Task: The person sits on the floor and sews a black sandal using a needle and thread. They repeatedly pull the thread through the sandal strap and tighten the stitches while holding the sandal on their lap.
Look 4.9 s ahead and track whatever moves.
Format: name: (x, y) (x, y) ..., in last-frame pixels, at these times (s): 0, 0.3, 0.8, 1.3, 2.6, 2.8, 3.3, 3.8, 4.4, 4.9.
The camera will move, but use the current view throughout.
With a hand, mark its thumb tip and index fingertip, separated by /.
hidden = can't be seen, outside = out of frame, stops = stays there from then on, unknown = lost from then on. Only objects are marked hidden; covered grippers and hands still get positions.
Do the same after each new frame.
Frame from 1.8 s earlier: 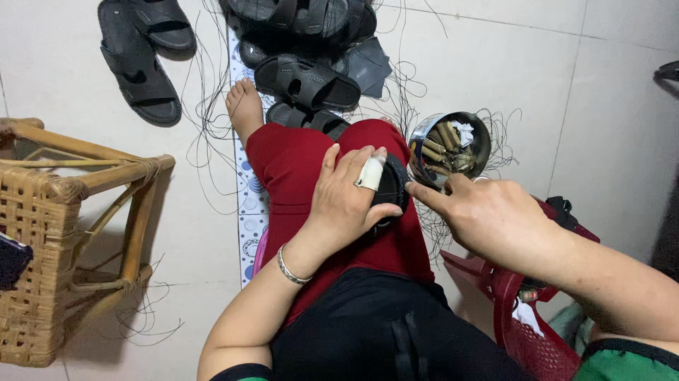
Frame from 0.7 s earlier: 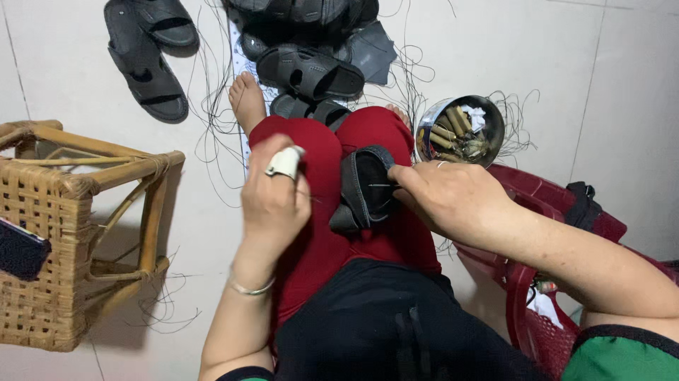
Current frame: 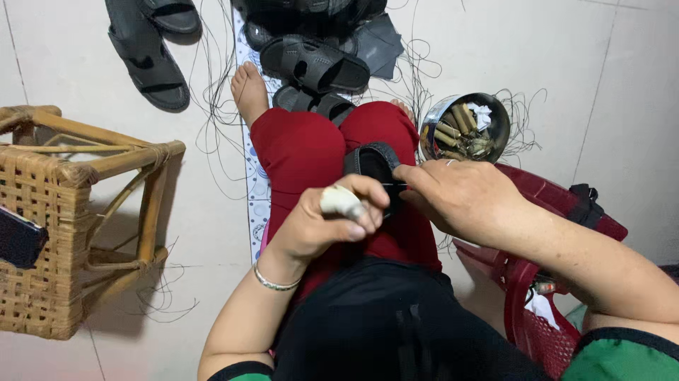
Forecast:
black sandal with stitched sole: (372, 174) (377, 178) (385, 181) (373, 184) (370, 183) (374, 181) (369, 192) (372, 181) (379, 178) (371, 185)
sewing awl with hooked needle: (401, 184) (398, 187) (456, 185) (418, 210) (429, 191) (431, 179) (446, 171) (417, 183) (392, 174) (392, 181)
black sewing thread: (373, 193) (376, 189) (415, 187) (375, 203) (392, 187) (399, 181) (286, 183) hidden hidden (363, 181)
left hand: (368, 236)/(371, 227) (374, 198)/(371, 177) (403, 205)/(389, 154) (362, 200)/(353, 176) (369, 185)/(344, 206) (369, 177)/(344, 200) (193, 158)/(195, 172) (389, 207)/(366, 141) (401, 201)/(377, 144) (365, 189)/(369, 174)
right hand: (410, 189)/(404, 177) (416, 194)/(403, 181) (443, 198)/(432, 184) (414, 218)/(390, 205) (425, 162)/(414, 196) (433, 137)/(421, 170) (442, 178)/(426, 137) (445, 193)/(411, 184) (405, 182)/(401, 170) (412, 179)/(396, 171)

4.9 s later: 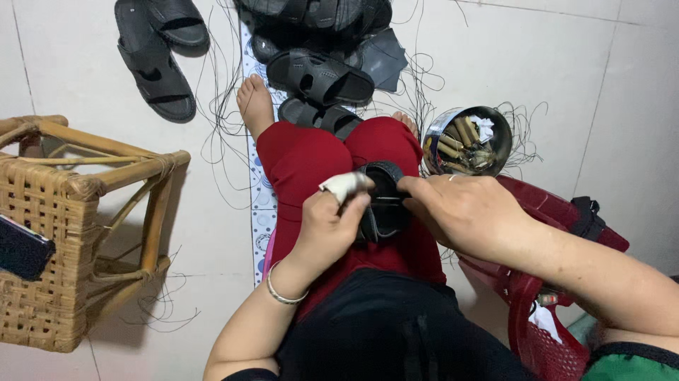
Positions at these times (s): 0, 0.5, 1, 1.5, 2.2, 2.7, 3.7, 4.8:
sewing awl with hooked needle: (401, 198) (506, 206) (476, 207) (433, 230) (607, 109) (444, 189) (441, 187) (404, 188)
black sewing thread: (371, 197) (432, 206) (423, 208) (387, 213) (378, 198) (385, 211) (350, 202) hidden
left hand: (373, 204)/(378, 190) (390, 203)/(385, 165) (365, 190)/(360, 173) (353, 190)/(350, 175) (263, 187)/(275, 180) (394, 258)/(375, 260) (306, 200)/(310, 191) (411, 204)/(392, 155)
right hand: (420, 196)/(405, 188) (484, 223)/(463, 183) (451, 220)/(449, 209) (414, 238)/(421, 218) (602, 93)/(587, 98) (419, 196)/(411, 166) (425, 212)/(411, 164) (433, 190)/(429, 183)

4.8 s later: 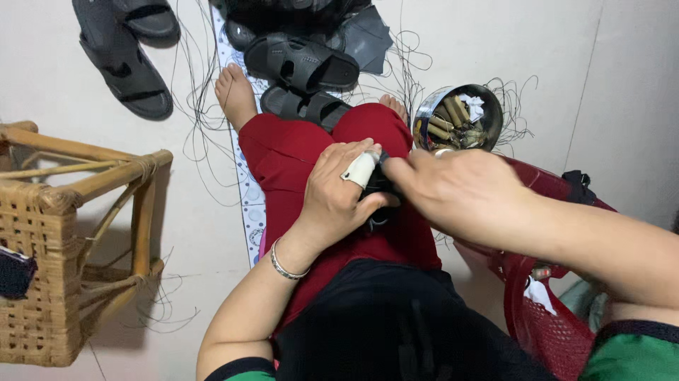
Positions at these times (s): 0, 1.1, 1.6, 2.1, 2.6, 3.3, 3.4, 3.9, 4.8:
black sandal with stitched sole: (378, 188) (378, 198) (367, 202) (367, 202) (367, 202) (368, 192) (373, 188) (363, 202) (381, 187)
sewing awl with hooked needle: (392, 182) (460, 175) (472, 187) (410, 218) outside (427, 199) (426, 183) (438, 177) (408, 177)
black sewing thread: hidden (407, 192) (410, 194) (361, 213) (413, 182) (385, 197) (393, 189) (296, 189) (294, 195)
left hand: (400, 198)/(377, 149) (370, 188)/(366, 159) (337, 180)/(329, 158) (357, 231)/(343, 193) (171, 189)/(165, 180) (373, 196)/(352, 217) (375, 194)/(354, 214) (219, 179)/(221, 172) (407, 200)/(380, 148)
right hand: (422, 183)/(417, 176) (441, 190)/(423, 163) (441, 206)/(439, 200) (395, 226)/(375, 219) (664, 49)/(671, 21) (416, 169)/(412, 204) (419, 148)/(418, 188) (431, 199)/(398, 152) (441, 180)/(421, 169)

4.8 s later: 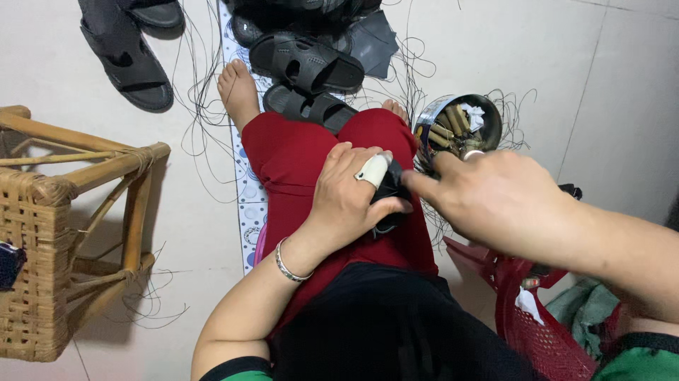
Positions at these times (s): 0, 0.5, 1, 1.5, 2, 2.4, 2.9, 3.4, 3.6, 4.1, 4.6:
black sandal with stitched sole: (389, 195) (383, 200) (394, 205) (376, 204) (381, 204) (379, 193) (394, 208) (387, 201) (381, 199) (385, 205) (369, 204)
sewing awl with hooked needle: (415, 185) (401, 192) (418, 192) (418, 190) (394, 189) (402, 189) (425, 195) (464, 181) (507, 180) (459, 185) (424, 215)
black sewing thread: (300, 198) (300, 203) (307, 211) (361, 199) (372, 197) (385, 201) (391, 202) (416, 191) (425, 188) (411, 194) (373, 208)
left hand: (412, 208)/(388, 155) (392, 226)/(381, 215) (384, 210)/(383, 184) (357, 197)/(354, 168) (377, 204)/(356, 211) (379, 231)/(382, 232) (384, 201)/(380, 174) (382, 194)/(382, 167) (372, 182)/(371, 159) (379, 187)/(380, 164) (357, 193)/(350, 165)
right hand: (447, 190)/(428, 178) (410, 200)/(399, 175) (439, 204)/(414, 185) (465, 194)/(395, 175) (431, 193)/(392, 175) (418, 196)/(399, 170) (479, 199)/(412, 180) (514, 185)/(436, 171) (489, 203)/(449, 162) (420, 191)/(422, 189) (414, 222)/(393, 225)

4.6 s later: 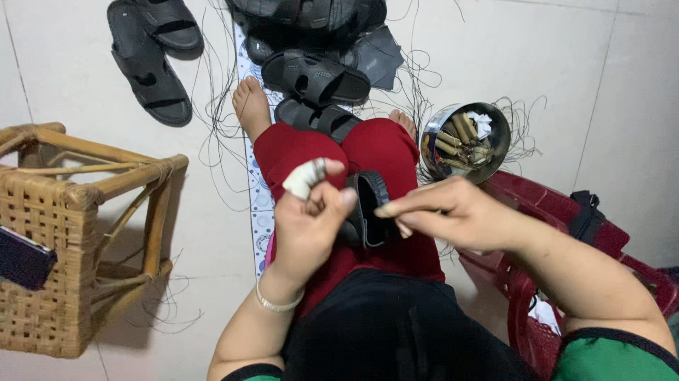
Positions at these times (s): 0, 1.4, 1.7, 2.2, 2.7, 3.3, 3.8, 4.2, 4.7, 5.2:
black sandal with stitched sole: (366, 207) (366, 207) (366, 207) (369, 212) (371, 216) (374, 202) (378, 209) (383, 204) (383, 193) (368, 184)
sewing awl with hooked needle: (414, 215) (423, 224) (418, 215) (416, 213) (407, 214) (412, 235) (433, 230) (433, 222) (413, 211) (413, 210)
black sewing thread: (366, 210) (336, 203) (348, 202) (371, 211) (290, 205) (313, 234) hidden hidden hidden (311, 234)
left hand: (352, 196)/(345, 171) (254, 172)/(284, 193) (305, 184)/(320, 199) (372, 215)/(370, 193) (235, 206)/(210, 200) (281, 248)/(277, 242) (386, 248)/(367, 192) (400, 243)/(393, 178) (406, 234)/(394, 171) (406, 258)/(400, 249)
right hand: (404, 222)/(385, 225) (399, 235)/(396, 224) (419, 190)/(417, 207) (396, 207)/(383, 212) (392, 215)/(388, 162) (385, 232)/(400, 189) (438, 243)/(419, 220) (449, 234)/(420, 221) (423, 221)/(424, 207) (426, 218)/(413, 196)

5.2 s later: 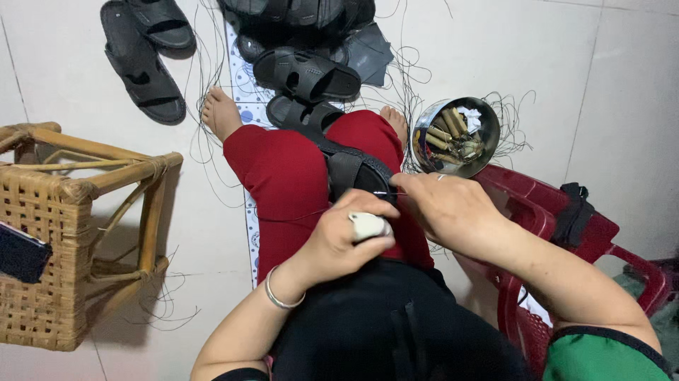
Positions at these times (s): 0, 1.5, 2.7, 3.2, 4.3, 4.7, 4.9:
sewing awl with hooked needle: (398, 194) (403, 217) (415, 191) (430, 167) (404, 187) (387, 185) (386, 188)
black sewing thread: (297, 217) (366, 211) (381, 191) (319, 190) (292, 183) (280, 179) (361, 190)
left hand: (390, 238)/(384, 231) (333, 199)/(342, 210) (362, 196)/(328, 214) (288, 193)/(286, 187) (389, 200)/(371, 159) (364, 209)/(356, 208) (365, 213)/(366, 208)
right hand: (410, 201)/(398, 180) (393, 210)/(390, 201) (411, 163)/(405, 196) (416, 184)/(403, 139) (426, 197)/(404, 180) (397, 191)/(396, 179) (397, 194)/(391, 182)

